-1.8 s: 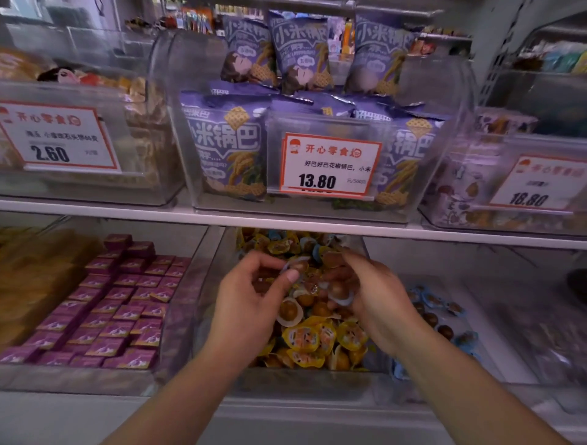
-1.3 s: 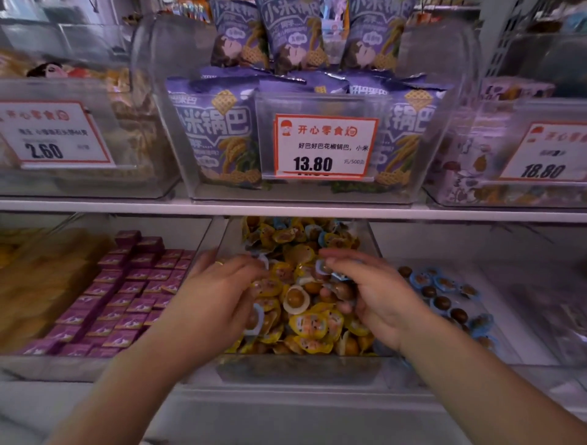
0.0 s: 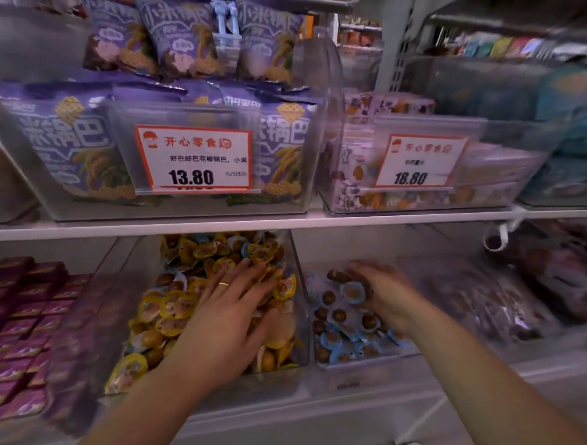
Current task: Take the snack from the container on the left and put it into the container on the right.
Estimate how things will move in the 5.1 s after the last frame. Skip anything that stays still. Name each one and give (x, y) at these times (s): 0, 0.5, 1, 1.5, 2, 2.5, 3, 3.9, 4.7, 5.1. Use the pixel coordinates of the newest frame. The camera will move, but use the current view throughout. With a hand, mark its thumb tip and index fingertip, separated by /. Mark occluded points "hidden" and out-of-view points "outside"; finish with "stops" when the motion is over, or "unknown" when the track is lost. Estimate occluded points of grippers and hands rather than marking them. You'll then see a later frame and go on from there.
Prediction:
blue snack cup: hidden hidden hidden (212, 243) (251, 261) (280, 284) hidden hidden hidden hidden
left hand: (275, 309)/(277, 281) (240, 308)/(237, 296) (187, 304)/(187, 281) (178, 287)/(175, 260) (202, 277)/(208, 266) (262, 295)/(276, 265) (294, 342)/(289, 297) (200, 285)/(210, 251) (239, 316)/(236, 287) (234, 300)/(237, 282)
right hand: (349, 269)/(341, 271) (249, 269)/(242, 244) (206, 273)/(216, 247) (207, 245)/(210, 243) (246, 266)/(247, 267) (270, 261)/(260, 263) (365, 271)/(356, 265) (292, 285)/(280, 273) (269, 335)/(270, 310) (281, 296)/(282, 286)

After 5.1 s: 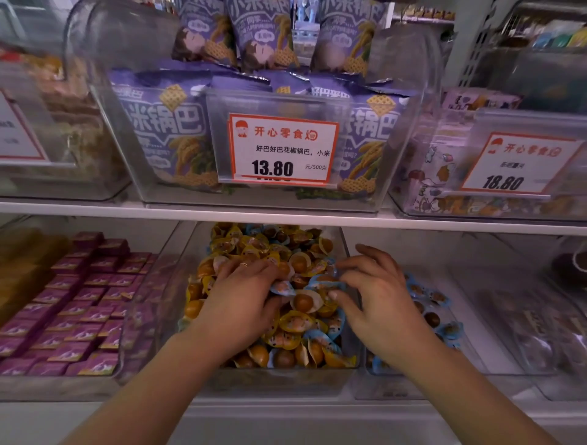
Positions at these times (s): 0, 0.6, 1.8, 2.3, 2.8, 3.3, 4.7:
blue snack cup: (283, 288) (308, 283) hidden hidden hidden hidden hidden
blue snack cup: hidden hidden hidden hidden hidden (324, 300) (383, 316)
left hand: (285, 293)/(288, 275) (308, 286)/(324, 266) (323, 326)/(314, 300) (279, 308)/(280, 292) (268, 304)/(265, 302) (270, 292)/(272, 292) (363, 289)/(362, 292)
right hand: (332, 294)/(333, 284) (309, 297)/(293, 283) (364, 281)/(354, 259) (303, 288)/(302, 267) (317, 306)/(312, 279) (311, 284)/(319, 289) (382, 243)/(340, 264)

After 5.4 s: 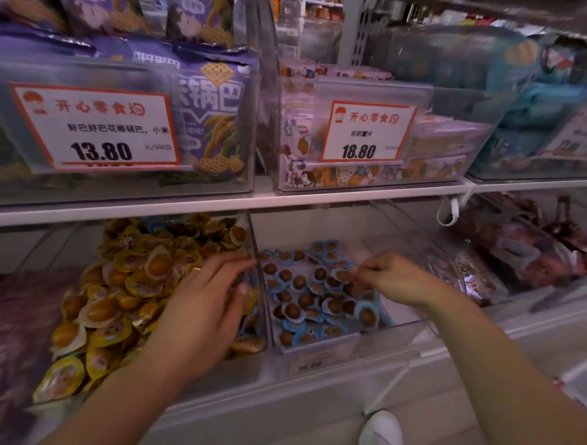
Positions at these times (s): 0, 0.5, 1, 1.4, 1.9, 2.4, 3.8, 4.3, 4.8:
blue snack cup: hidden hidden hidden (238, 306) (244, 302) (220, 270) (308, 284) hidden hidden
left hand: (245, 286)/(255, 263) (199, 322)/(212, 306) (255, 320)/(251, 289) (200, 297)/(202, 286) (256, 319)/(252, 275) (225, 276)/(236, 265) (337, 304)/(306, 211) (238, 279)/(259, 269) (198, 351)/(210, 333)
right hand: (352, 272)/(357, 287) (265, 273)/(257, 256) (279, 254)/(262, 253) (276, 256)/(262, 258) (276, 256)/(260, 259) (277, 255)/(261, 256) (302, 249)/(279, 245) (348, 224)/(336, 236) (232, 327)/(218, 328)

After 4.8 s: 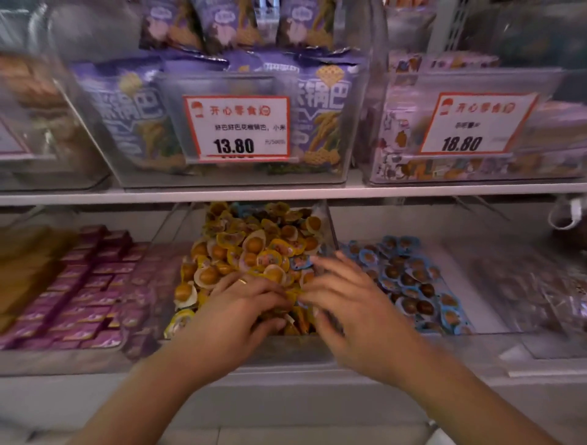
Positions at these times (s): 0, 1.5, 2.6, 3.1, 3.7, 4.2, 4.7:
bunch of blue snack cups: hidden (242, 255) (207, 260) (233, 264) (215, 261) (225, 257) (300, 273)
left hand: (282, 323)/(292, 309) (237, 245)/(232, 236) (209, 243)/(213, 240) (244, 254)/(247, 258) (218, 242)/(224, 261) (236, 247)/(236, 251) (312, 276)/(301, 232)
right hand: (315, 306)/(302, 305) (255, 261)/(258, 247) (246, 324)/(255, 301) (240, 270)/(243, 251) (257, 355)/(253, 322) (264, 313)/(251, 312) (296, 232)/(273, 234)

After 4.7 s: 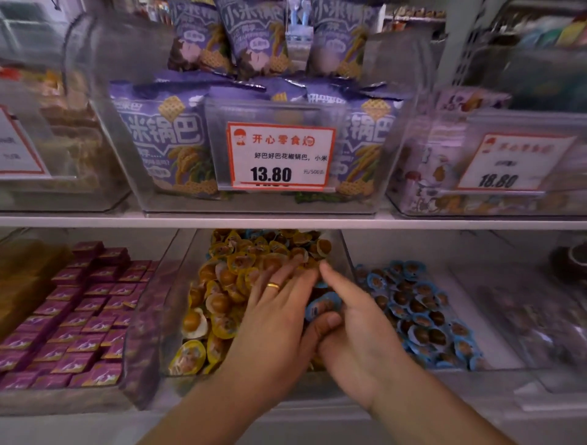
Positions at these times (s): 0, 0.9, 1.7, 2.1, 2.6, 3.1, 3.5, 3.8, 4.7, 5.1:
bunch of blue snack cups: hidden hidden hidden hidden hidden (263, 240) (315, 267) (350, 281) hidden hidden
left hand: (336, 308)/(322, 260) (215, 295)/(238, 266) (192, 297)/(211, 284) (200, 299)/(219, 287) (205, 303)/(220, 290) (211, 293)/(231, 283) (273, 299)/(277, 275) (276, 273)/(274, 255) (308, 294)/(314, 282) (241, 301)/(246, 281)
right hand: (320, 261)/(294, 262) (379, 252)/(359, 248) (265, 311)/(252, 293) (232, 244)/(245, 222) (220, 242)/(231, 222) (249, 252)/(249, 247) (307, 250)/(292, 257) (335, 265)/(324, 267) (401, 268)/(397, 260) (305, 263)/(291, 248)

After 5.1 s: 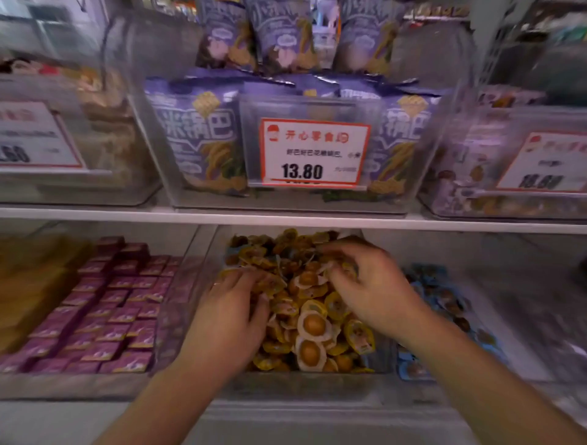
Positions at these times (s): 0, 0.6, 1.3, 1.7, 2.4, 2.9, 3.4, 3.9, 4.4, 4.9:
blue snack cup: hidden (310, 262) (292, 263) (308, 251) (298, 292) (260, 271) (258, 267) (263, 264) (374, 292) hidden
yellow snack cup: hidden hidden hidden (327, 257) (310, 307) hidden hidden hidden hidden hidden
blue snack cup: hidden hidden hidden hidden hidden hidden hidden (312, 249) (398, 302) hidden
left hand: (262, 299)/(266, 279) (264, 305)/(271, 279) (263, 291)/(270, 276) (262, 267)/(262, 242) (314, 329)/(310, 286) (261, 266)/(252, 260) (255, 260)/(248, 260) (261, 255)/(254, 257) (362, 300)/(362, 254) (298, 284)/(298, 275)
right hand: (328, 263)/(313, 247) (310, 264)/(297, 251) (273, 272)/(274, 251) (303, 234)/(291, 234) (304, 293)/(287, 290) (309, 283)/(295, 256) (297, 275)/(301, 271) (321, 253)/(310, 247) (367, 265)/(353, 257) (423, 254)/(410, 246)

